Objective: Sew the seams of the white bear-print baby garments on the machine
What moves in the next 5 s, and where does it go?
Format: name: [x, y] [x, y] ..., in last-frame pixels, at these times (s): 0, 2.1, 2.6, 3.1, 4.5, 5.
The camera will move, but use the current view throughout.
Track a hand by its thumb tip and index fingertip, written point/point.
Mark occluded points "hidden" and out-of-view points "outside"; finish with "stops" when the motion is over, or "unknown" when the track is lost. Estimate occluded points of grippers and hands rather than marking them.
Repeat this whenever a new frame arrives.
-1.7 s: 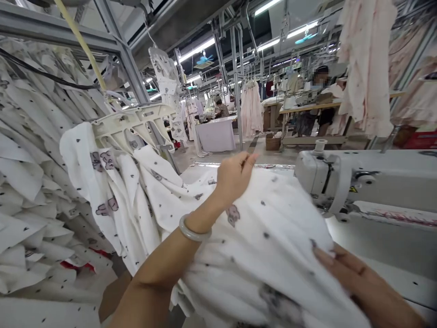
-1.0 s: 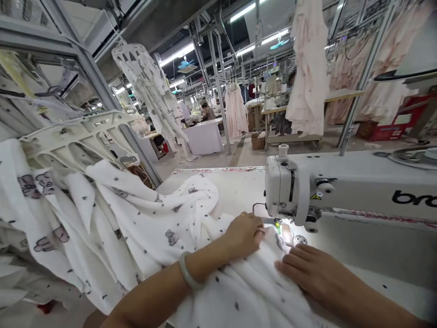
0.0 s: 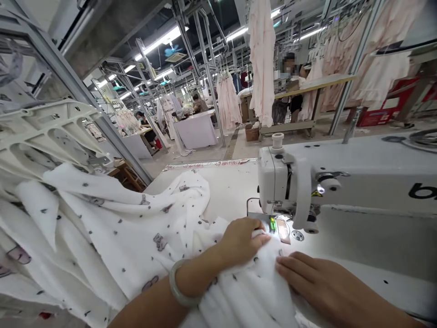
left hand: [268, 235]/[266, 238] [277, 313]/[282, 288] [273, 297]/[288, 294] [273, 279]/[287, 274] [261, 236]/[268, 232] [271, 242]/[273, 252]
right hand: [306, 270]/[280, 274] outside unknown

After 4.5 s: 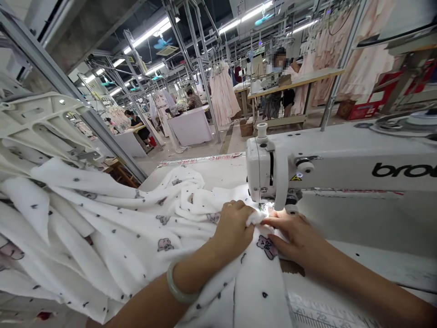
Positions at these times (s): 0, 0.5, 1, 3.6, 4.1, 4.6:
white bear-print baby garment: [174, 235] [176, 233] [178, 234] [159, 257] stops
left hand: [251, 222]/[257, 219] [259, 227]/[262, 236] [256, 244]/[269, 245] outside outside outside
right hand: [269, 232]/[261, 232] [284, 251]/[283, 260] [285, 249]/[285, 257] unknown

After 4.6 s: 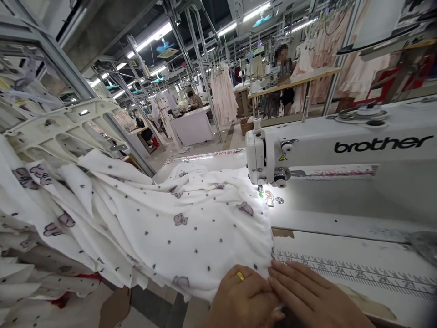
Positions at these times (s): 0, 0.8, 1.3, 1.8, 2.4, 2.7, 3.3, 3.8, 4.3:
white bear-print baby garment: [181, 223] [186, 212] [187, 210] [186, 209] [190, 203] stops
left hand: [278, 307]/[280, 307] [264, 216]/[261, 224] [266, 217]/[267, 204] [257, 211]/[265, 205] [252, 210]/[262, 207] [249, 209]/[258, 208] [260, 227]/[266, 216] [258, 221]/[262, 221] [258, 219]/[270, 216]

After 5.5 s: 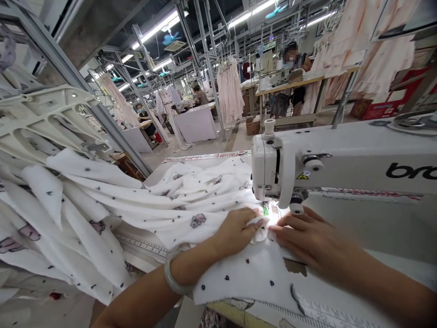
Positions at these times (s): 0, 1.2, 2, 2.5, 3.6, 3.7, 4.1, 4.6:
left hand: [263, 222]/[260, 233] [258, 237]/[266, 230] [257, 231]/[268, 231] [253, 228]/[262, 222] [248, 244]/[263, 235] [252, 240]/[262, 236] [256, 241]/[259, 239] [256, 228]/[260, 229]
right hand: [281, 236]/[272, 237] [280, 248]/[274, 252] [280, 238]/[265, 226] [284, 259]/[260, 248] [286, 295]/[266, 275] [286, 296]/[267, 281] [285, 298]/[261, 267] [285, 252]/[269, 243]

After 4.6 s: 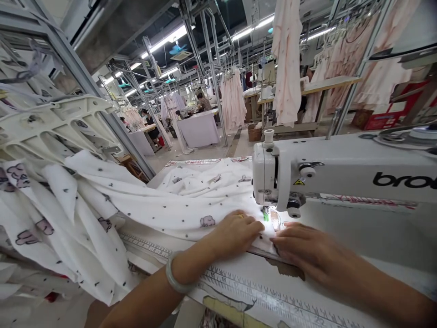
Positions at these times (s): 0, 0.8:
left hand: [256, 232]/[260, 233] [269, 250]/[269, 253]
right hand: [284, 255]/[268, 246] [280, 266]/[277, 271]

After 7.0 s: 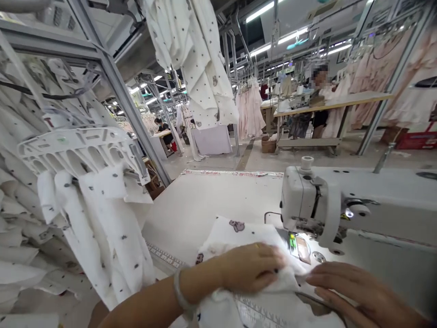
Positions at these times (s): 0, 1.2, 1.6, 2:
white bear-print baby garment: [215, 269] [224, 256] [226, 250] [226, 249]
left hand: [275, 271]/[285, 266] [280, 251]/[290, 255] [279, 267]/[292, 271] [280, 261]/[297, 264]
right hand: [322, 295]/[305, 282] [312, 285]/[298, 269] [317, 283]/[299, 266] [312, 279]/[295, 254]

